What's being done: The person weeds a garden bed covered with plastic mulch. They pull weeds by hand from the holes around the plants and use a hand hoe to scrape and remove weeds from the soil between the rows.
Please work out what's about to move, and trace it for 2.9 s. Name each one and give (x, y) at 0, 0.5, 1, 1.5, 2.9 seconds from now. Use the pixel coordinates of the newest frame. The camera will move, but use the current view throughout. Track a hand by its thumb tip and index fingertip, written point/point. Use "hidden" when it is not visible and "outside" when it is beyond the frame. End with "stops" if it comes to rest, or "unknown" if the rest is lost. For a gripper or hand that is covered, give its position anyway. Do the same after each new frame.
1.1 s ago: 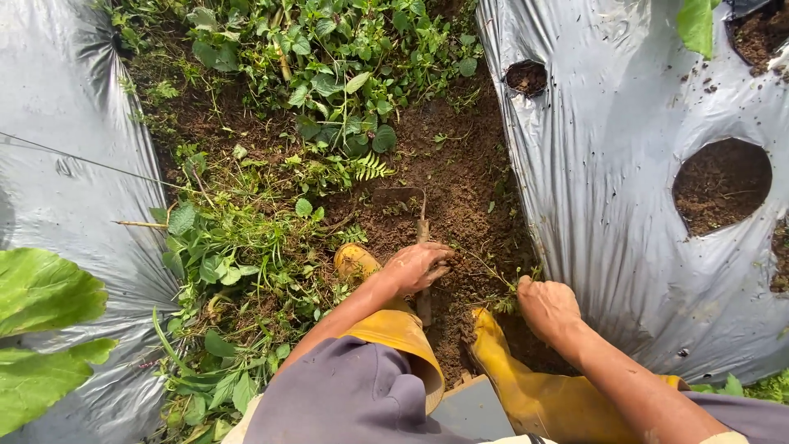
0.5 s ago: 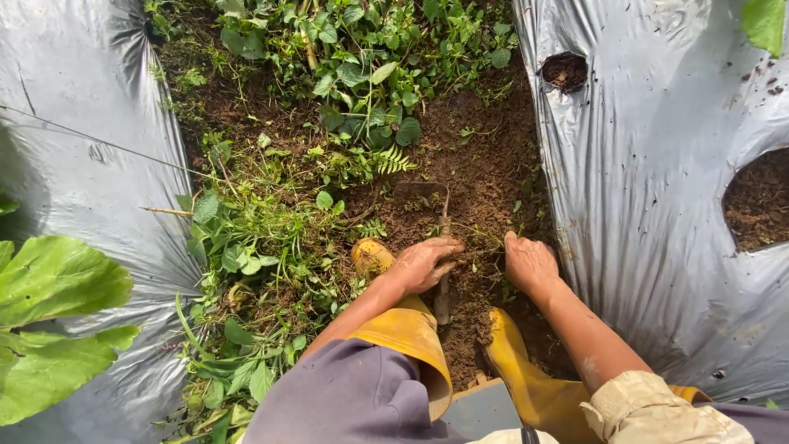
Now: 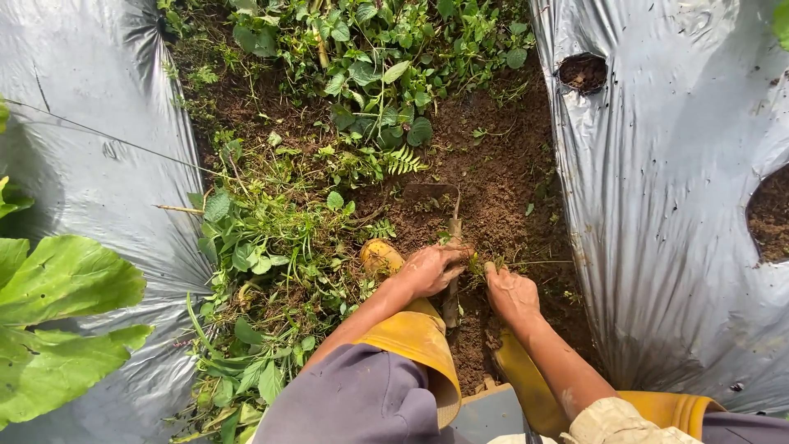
bunch of pulled weeds: (496, 263) (515, 267) (517, 270) (494, 209) (262, 260)
left hand: (460, 269)/(464, 260) (450, 262)/(461, 248) (418, 242)/(425, 217) (434, 228)/(436, 200) (260, 299)/(246, 265)
right hand: (496, 288)/(491, 273) (505, 281)/(516, 294) (498, 276)/(508, 288) (477, 215)/(477, 240) (277, 257)/(274, 249)

